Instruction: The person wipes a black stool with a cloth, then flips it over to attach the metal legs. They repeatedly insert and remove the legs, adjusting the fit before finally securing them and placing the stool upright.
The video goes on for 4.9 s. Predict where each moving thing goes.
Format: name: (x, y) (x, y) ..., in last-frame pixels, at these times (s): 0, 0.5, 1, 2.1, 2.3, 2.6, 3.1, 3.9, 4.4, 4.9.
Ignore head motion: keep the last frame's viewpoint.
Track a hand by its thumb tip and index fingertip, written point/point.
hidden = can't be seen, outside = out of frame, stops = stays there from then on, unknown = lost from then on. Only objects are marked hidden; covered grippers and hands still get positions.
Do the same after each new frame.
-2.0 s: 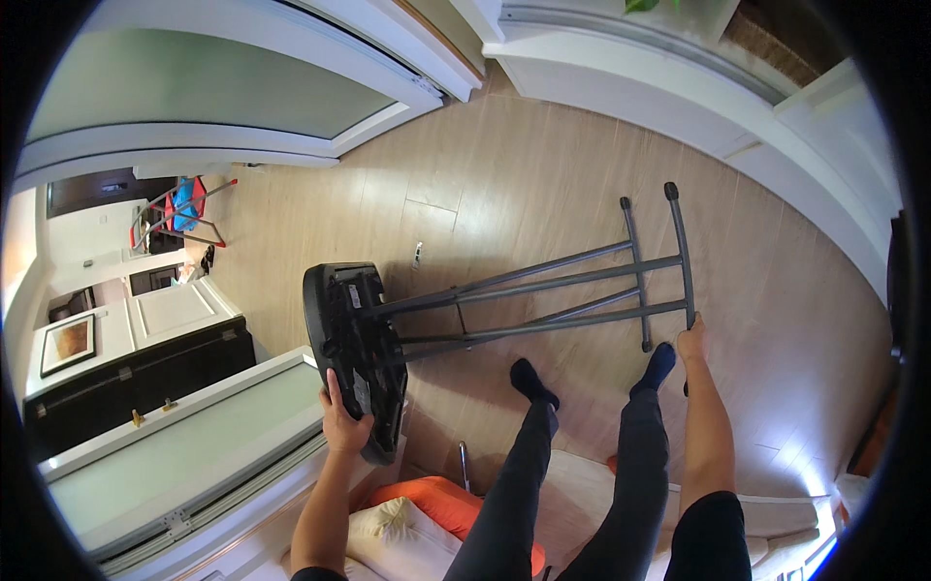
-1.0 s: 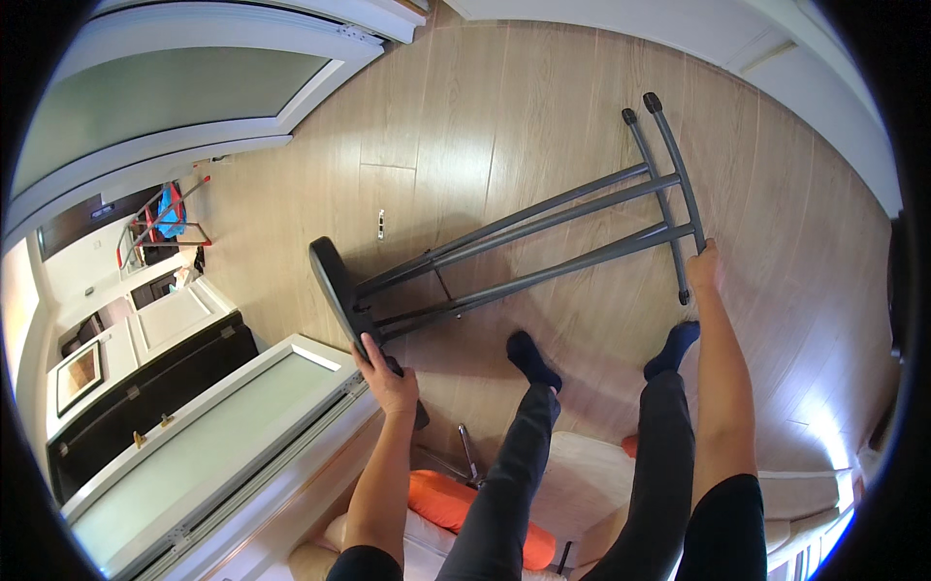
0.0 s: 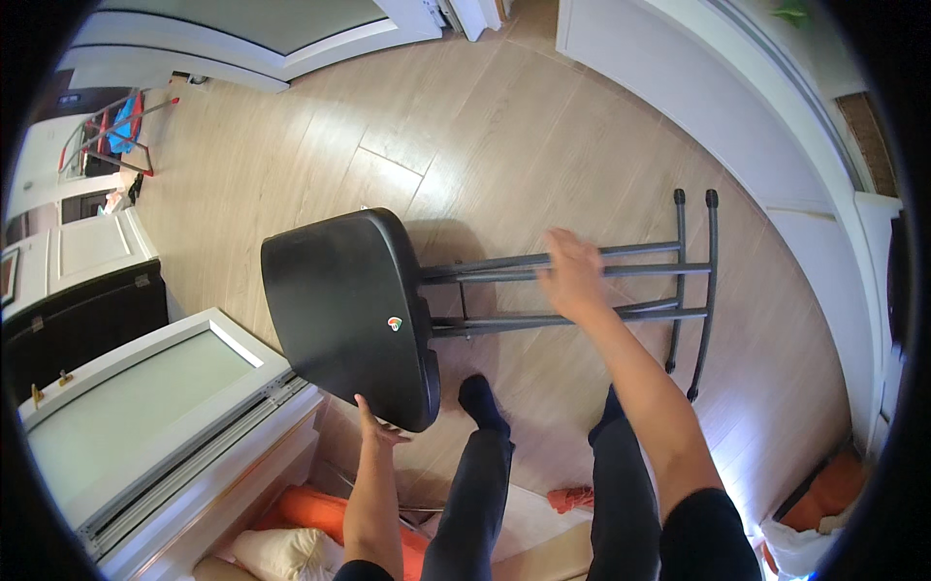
black folding stool with metal legs: (367, 308) (407, 309) (401, 317) hidden hidden hidden hidden hidden hidden hidden
left hand: (366, 386)/(375, 405) (413, 395)/(424, 410) (386, 417)/(407, 406) unknown
right hand: (559, 277)/(567, 239) (562, 275)/(581, 278) (486, 294)/(495, 291) outside outside outside (520, 546)/(525, 556) (459, 560)/(457, 548) outside/(142, 517) outside/(340, 521)

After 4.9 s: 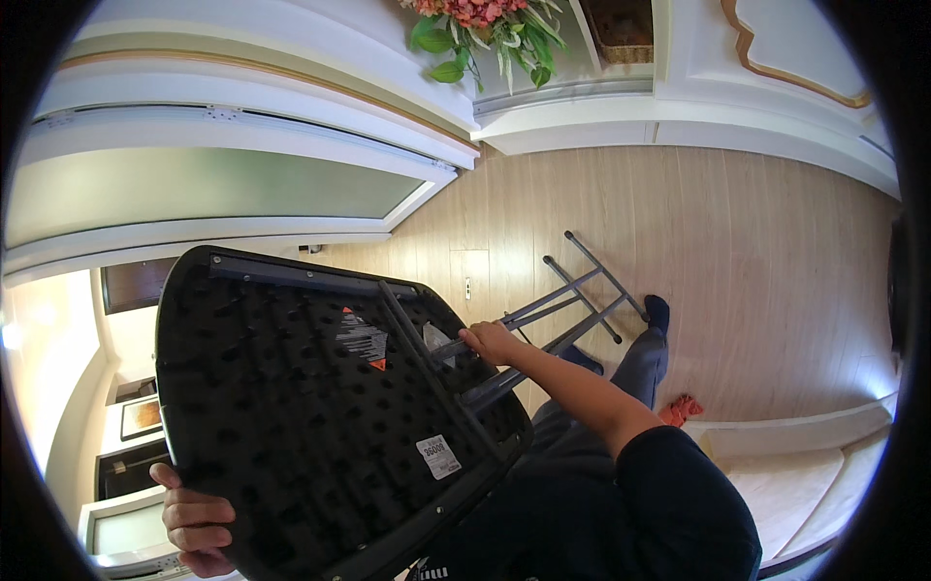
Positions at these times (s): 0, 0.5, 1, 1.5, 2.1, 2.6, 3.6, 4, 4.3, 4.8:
black folding stool with metal legs: (349, 407) (360, 417) (365, 415) (371, 404) (397, 384) (399, 374) (404, 369) (398, 370) (343, 369) (316, 371)
left hand: (193, 552)/(224, 535) (210, 550)/(228, 534) (215, 521)/(236, 522) (273, 484)/(255, 444) (315, 443)/(311, 436) (345, 431)/(344, 427) (369, 425)/(365, 419) (371, 435)/(353, 430) (413, 444)/(415, 382) (348, 413)/(351, 394)
right hand: (460, 333)/(467, 342) (472, 311)/(487, 330) (504, 283)/(510, 313) (521, 278)/(523, 310) (516, 290)/(517, 322) (520, 311)/(508, 339) (449, 377)/(455, 359) (452, 381)/(450, 360) (426, 394)/(429, 381) (836, 332)/(875, 236)

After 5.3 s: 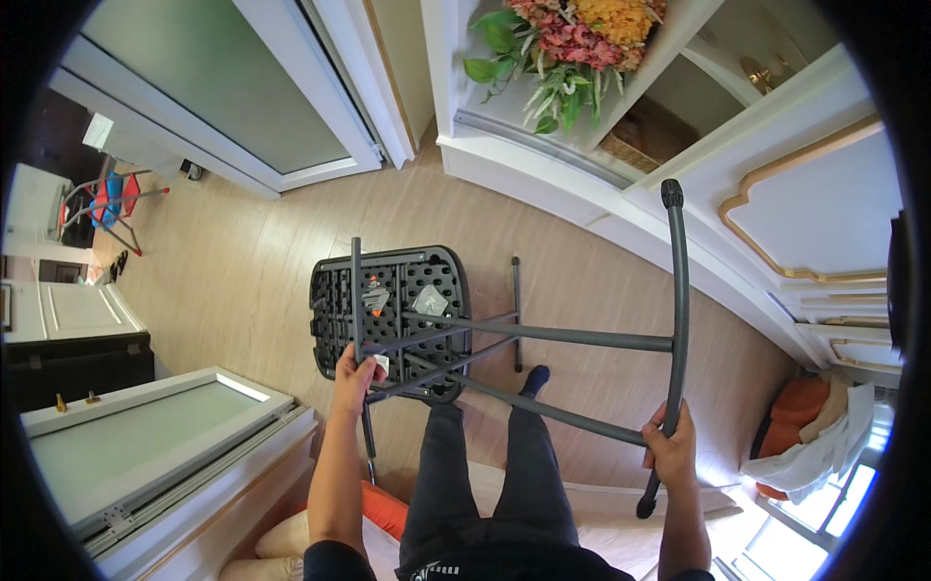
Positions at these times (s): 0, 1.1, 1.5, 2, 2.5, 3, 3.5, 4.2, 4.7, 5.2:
black folding stool with metal legs: (399, 324) (379, 312) (389, 301) (411, 293) (397, 305) (387, 310) (381, 303) (378, 292) (379, 289) (382, 301)
left hand: (374, 357)/(374, 349) (360, 337)/(364, 334) (362, 329)/(348, 319) (399, 389)/(374, 349) (194, 337)/(182, 319) (176, 325)/(166, 311) (185, 324)/(175, 312) (201, 339)/(188, 319) (305, 398)/(276, 358) (487, 394)/(468, 353)
right hand: (648, 428)/(660, 419) (550, 420)/(560, 404) (546, 419)/(556, 401) (392, 458)/(376, 426) (494, 366)/(499, 357) (477, 353)/(484, 346) (489, 357)/(494, 353) (516, 371)/(523, 372) (554, 385)/(559, 389) (568, 391)/(573, 395)

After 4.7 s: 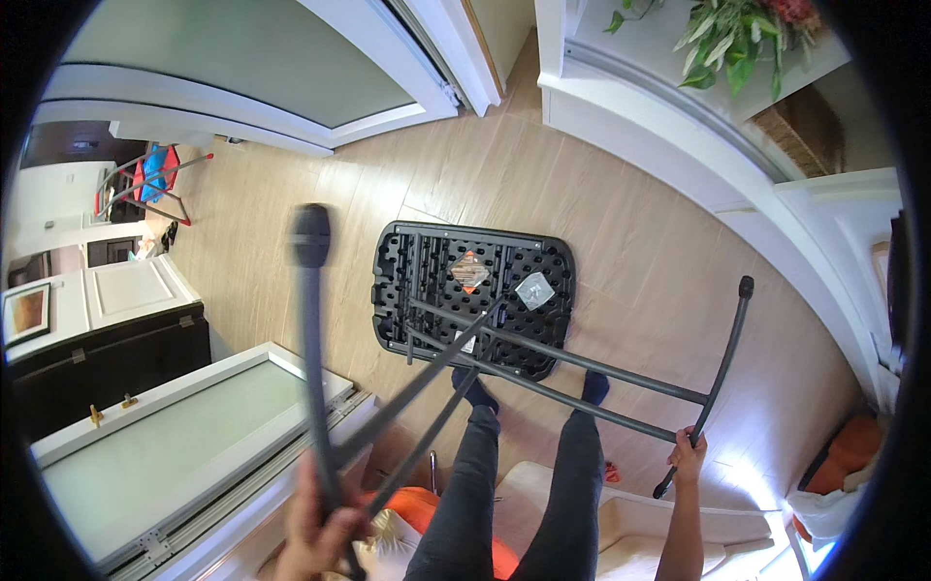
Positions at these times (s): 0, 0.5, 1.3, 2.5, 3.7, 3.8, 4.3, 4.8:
black folding stool with metal legs: (473, 299) (477, 323) (485, 346) (477, 341) (480, 342) (481, 343) (476, 341) (471, 338)
left hand: (351, 514)/(299, 446) (638, 519)/(632, 470) (686, 511)/(692, 468) (697, 505)/(706, 457) stops
right hand: (681, 430)/(685, 434) (701, 449)/(704, 453) (701, 475)/(707, 475) (708, 469)/(714, 468) (710, 462)/(715, 463) (709, 465)/(715, 464) (700, 477)/(710, 471) (703, 475)/(711, 470)

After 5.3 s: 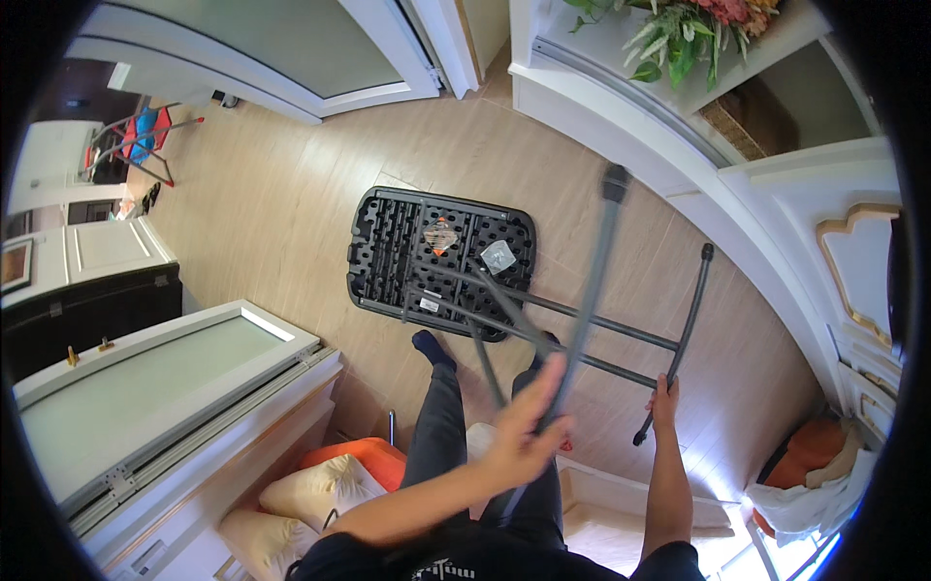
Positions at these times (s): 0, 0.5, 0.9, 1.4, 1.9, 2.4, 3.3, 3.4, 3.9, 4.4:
black folding stool with metal legs: (442, 264) (444, 257) (433, 259) (433, 259) (436, 259) (447, 270) (460, 283) (462, 283) (420, 306) (376, 338)
left hand: (565, 421)/(556, 362) (204, 282)/(197, 254) (222, 271)/(215, 257) (269, 267)/(262, 251) (291, 267)/(281, 250) (353, 292)/(357, 299) (388, 307)/(372, 307) (400, 305)/(385, 309) (415, 386)/(418, 357) (361, 373)/(357, 354)
right hand: (662, 373)/(660, 381) (581, 336)/(583, 343) (559, 318)/(562, 319) (554, 307)/(555, 310) (555, 297)/(552, 305) (543, 307)/(543, 311) (513, 339)/(525, 317) (503, 346)/(519, 321) (442, 362)/(472, 338) (403, 341)/(460, 335)

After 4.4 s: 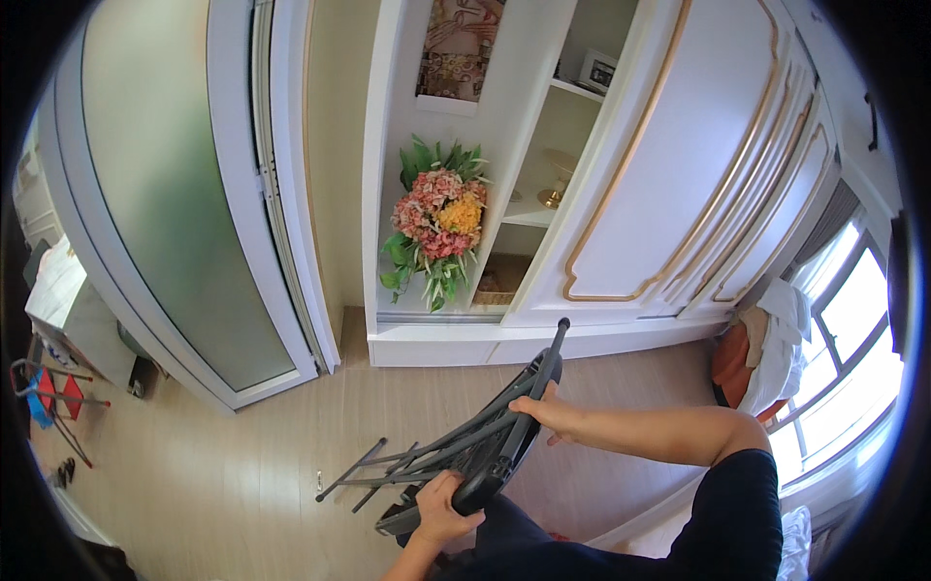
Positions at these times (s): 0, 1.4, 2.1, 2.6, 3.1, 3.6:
black folding stool with metal legs: (477, 447) (542, 422) (601, 434) (643, 418) (646, 400) (668, 381)
left hand: (482, 507)/(466, 484) (449, 496)/(439, 450) (506, 441)/(506, 400) (567, 412)/(577, 383) (597, 389)/(599, 368) (633, 369)/(645, 362)
right hand: (511, 403)/(542, 394) (582, 396)/(549, 336) (639, 452)/(645, 408) (671, 428)/(679, 401) (671, 408)/(680, 392) (696, 414)/(701, 404)

